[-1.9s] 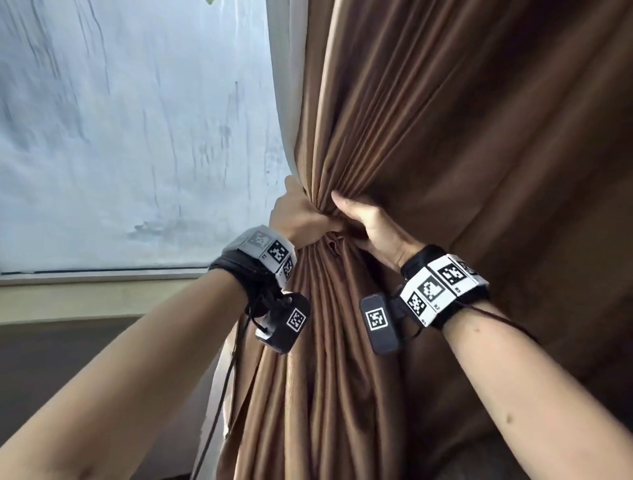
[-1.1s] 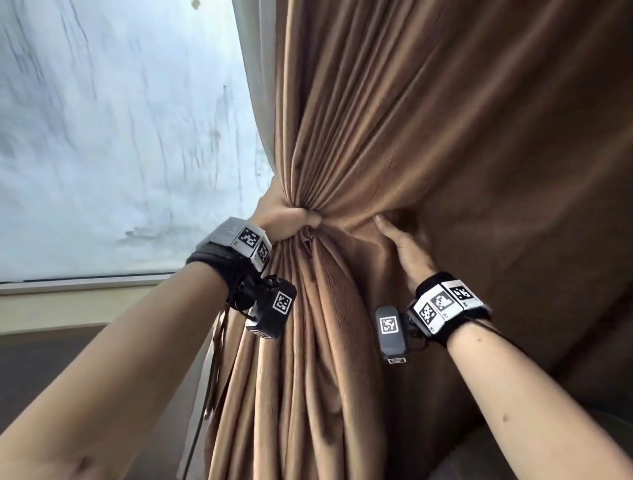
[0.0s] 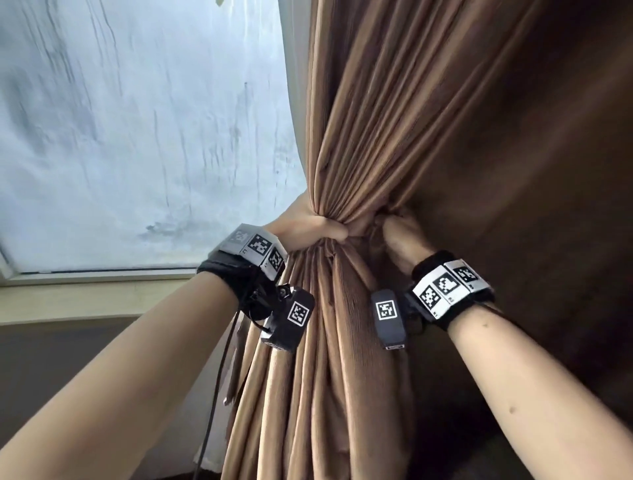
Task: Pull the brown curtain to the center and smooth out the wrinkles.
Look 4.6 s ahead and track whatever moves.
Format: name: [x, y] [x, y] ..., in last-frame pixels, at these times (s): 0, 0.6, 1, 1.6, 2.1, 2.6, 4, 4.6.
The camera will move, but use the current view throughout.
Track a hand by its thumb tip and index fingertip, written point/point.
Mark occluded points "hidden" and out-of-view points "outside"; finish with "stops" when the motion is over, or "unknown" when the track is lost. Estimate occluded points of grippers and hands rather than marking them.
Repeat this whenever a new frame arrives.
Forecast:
brown curtain: [371, 203] [368, 207] [385, 199] [399, 200] [384, 202] [390, 208] [374, 195] [391, 172]
white sheer curtain: [298, 79] [290, 88] [312, 94] [308, 100] [296, 85] [297, 83] hidden hidden
left hand: [333, 241]/[345, 215] [344, 219]/[316, 184] [394, 213]/[335, 193] [393, 207]/[313, 189] [355, 200]/[319, 183] [362, 212]/[343, 201] [346, 224]/[358, 233] [343, 224]/[358, 230]
right hand: [376, 221]/[368, 213] [390, 218]/[375, 217] unknown

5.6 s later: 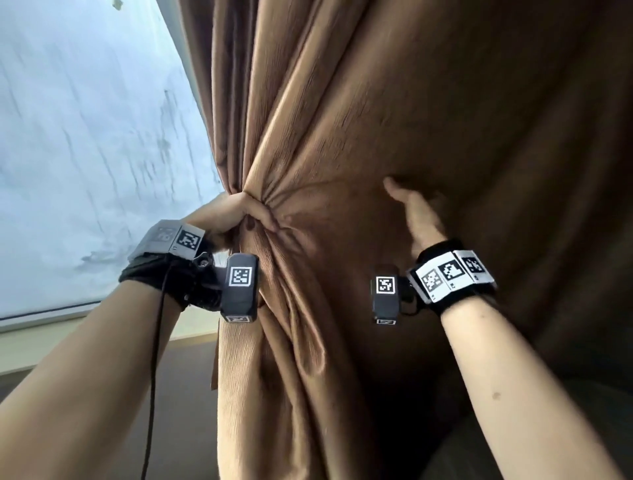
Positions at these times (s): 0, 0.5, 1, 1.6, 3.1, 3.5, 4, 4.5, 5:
brown curtain: [341, 203] [315, 208] [315, 206] [335, 204] [346, 201] [325, 203] [330, 185] [348, 182] [361, 185]
white sheer curtain: hidden hidden [188, 65] [207, 76] [192, 69] [199, 52] [219, 62] [258, 78] [254, 88]
left hand: [284, 237]/[277, 236] [262, 250]/[272, 255] [283, 243]/[275, 227] [292, 227]/[282, 213] [288, 210]/[272, 187] [298, 222]/[294, 189] [303, 215]/[297, 189] [322, 204]/[293, 184] [328, 202]/[288, 183]
right hand: [383, 180]/[406, 193] [346, 200]/[339, 197] [332, 196]/[336, 192] [364, 216]/[362, 215] [407, 201]/[438, 224] [347, 215]/[360, 195] [329, 209]/[328, 204] [335, 232]/[319, 216] [352, 238]/[334, 212]

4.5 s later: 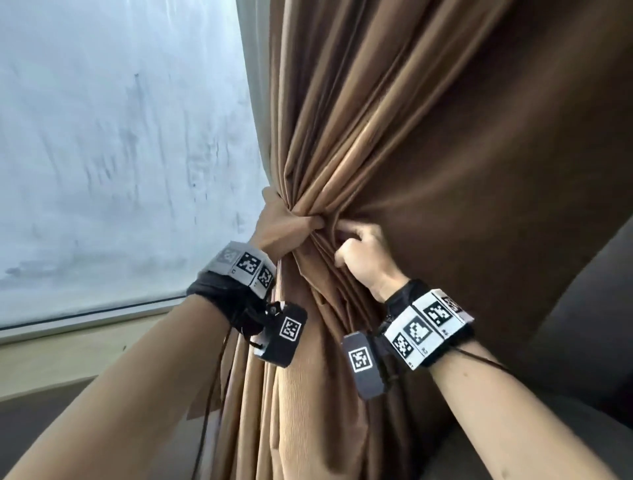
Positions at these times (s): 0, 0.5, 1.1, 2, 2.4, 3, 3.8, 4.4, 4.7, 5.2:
brown curtain: [351, 198] [364, 203] [364, 221] [369, 212] [371, 209] [351, 215] [353, 219] [356, 190] [354, 189] [353, 213]
white sheer curtain: [258, 74] [254, 85] [244, 68] [262, 84] [270, 90] [248, 69] [252, 82] [275, 102] [268, 101] [231, 76]
left hand: [320, 220]/[287, 195] [328, 218]/[283, 194] [317, 236]/[316, 198] [350, 234]/[309, 188] [363, 226]/[299, 198] [328, 238]/[335, 217] [328, 232]/[322, 199] [370, 248]/[310, 198] [335, 227]/[294, 199] [308, 229]/[304, 201]
right hand: [336, 252]/[319, 233] [353, 259]/[334, 229] [404, 226]/[402, 226] [347, 247]/[338, 250] [338, 242]/[341, 233] [419, 212]/[408, 228] [363, 206]/[372, 204] [343, 208]/[334, 225] [345, 197]/[327, 206] [436, 220]/[448, 232]

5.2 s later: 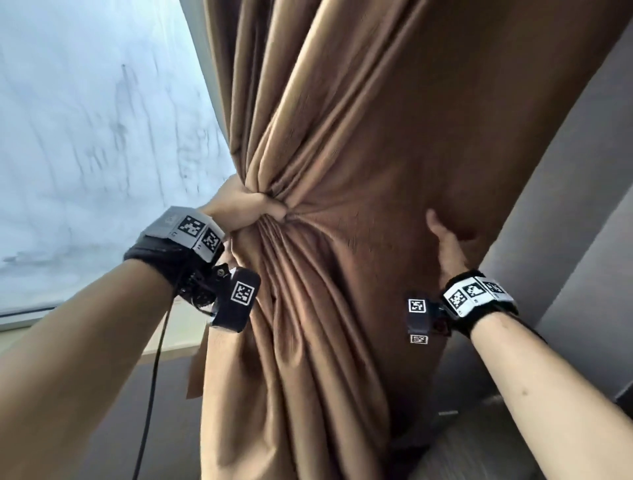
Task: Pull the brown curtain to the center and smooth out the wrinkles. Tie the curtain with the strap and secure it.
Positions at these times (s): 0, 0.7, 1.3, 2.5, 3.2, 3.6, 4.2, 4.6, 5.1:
brown curtain: [341, 203] [330, 208] [325, 209] [347, 215] [363, 214] stops
brown tieback strap: [197, 368] [197, 368] [197, 368] [197, 368] [197, 368] [229, 374] [182, 350] [212, 364] [214, 307]
white sheer curtain: [206, 59] [206, 61] [230, 69] [294, 120] [301, 160] stops
left hand: [288, 217]/[287, 189] [289, 223]/[288, 200] [309, 229]/[297, 185] [312, 220]/[313, 231] [281, 290]/[292, 278] [263, 271]/[281, 275] [274, 263]/[274, 269] [296, 281]/[308, 281] [274, 236]/[272, 250]
right hand: [429, 211]/[444, 224] [381, 232]/[371, 230] [341, 224]/[332, 212] [300, 233]/[346, 213] [326, 222]/[352, 211] [332, 223]/[354, 211] [331, 221]/[356, 210] [333, 226]/[355, 212] [333, 224]/[350, 213]

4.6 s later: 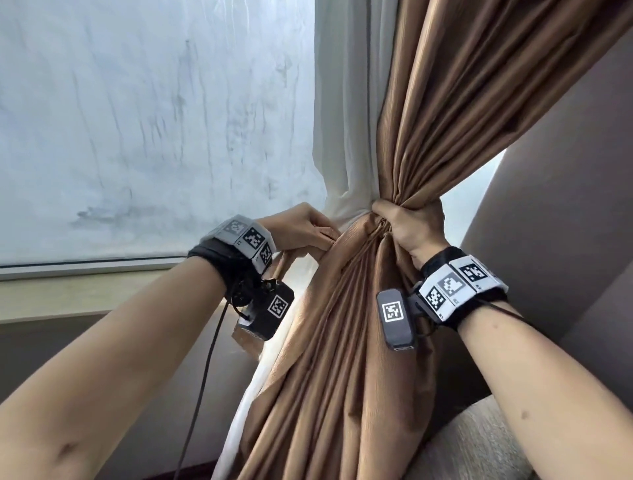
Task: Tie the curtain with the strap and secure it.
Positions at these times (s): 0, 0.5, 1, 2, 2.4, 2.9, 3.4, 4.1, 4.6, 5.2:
brown curtain: [404, 190] [402, 189] [409, 192] [427, 190] [421, 187] [403, 195] [422, 207] [425, 207] [441, 207] [433, 207]
brown tieback strap: [280, 267] [272, 239] [305, 221] hidden hidden [330, 257] [393, 229] [409, 230] [435, 256] [413, 249]
white sheer curtain: [346, 134] [346, 130] [350, 119] [379, 105] [367, 103] [341, 115] [371, 114] [378, 130] [398, 132] [395, 139]
left hand: [330, 249]/[342, 249] [313, 206]/[310, 219] [324, 190]/[324, 192] [413, 213]/[422, 206] [407, 209]/[408, 212] [398, 203]/[355, 215] [388, 256]/[376, 253] [399, 235]/[383, 249] [419, 216]/[403, 225] [405, 249]/[402, 253]
right hand: [371, 199]/[391, 190] [370, 197]/[387, 191] [373, 208]/[382, 197] [398, 237]/[386, 225] [391, 232]/[385, 216] [381, 214]/[398, 200] [397, 211]/[452, 217] [414, 215]/[450, 228] [421, 240]/[440, 239] [409, 262]/[418, 249]

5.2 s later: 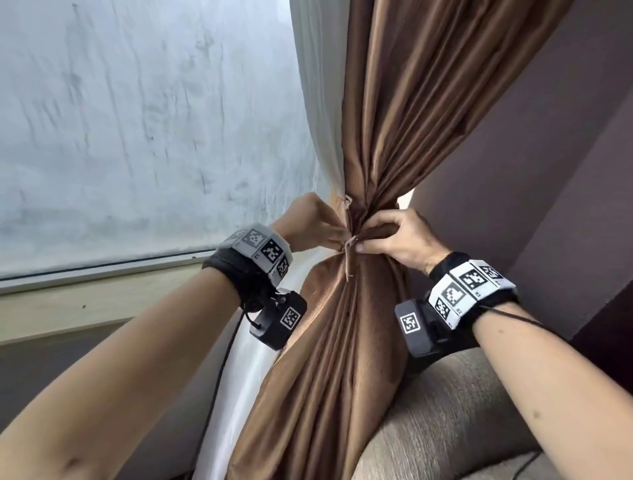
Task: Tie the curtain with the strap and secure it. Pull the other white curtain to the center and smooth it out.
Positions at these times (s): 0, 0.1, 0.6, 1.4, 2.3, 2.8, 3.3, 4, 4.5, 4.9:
brown curtain: [368, 193] [371, 193] [410, 184] stops
brown tieback strap: [351, 238] [353, 237] [380, 220] [385, 200] [382, 207] [381, 209] [376, 202] [380, 210] [337, 232] [337, 232]
white sheer curtain: [324, 124] [326, 123] [368, 131] stops
left hand: [347, 237]/[345, 241] [355, 234]/[347, 236] [370, 235]/[365, 213] [393, 219]/[373, 204] [380, 237]/[356, 215] [375, 238]/[354, 222] [375, 238]/[361, 214] [372, 233]/[361, 216] [340, 227]/[331, 211] [83, 197]/[57, 242]
right hand: [351, 250]/[359, 235] [347, 251]/[351, 239] [368, 241]/[376, 235] [394, 207]/[397, 214] [380, 224]/[390, 225] [379, 237]/[377, 236] [378, 226]/[370, 235] [378, 202]/[394, 205] [343, 170]/[355, 186] [58, 183]/[77, 232]

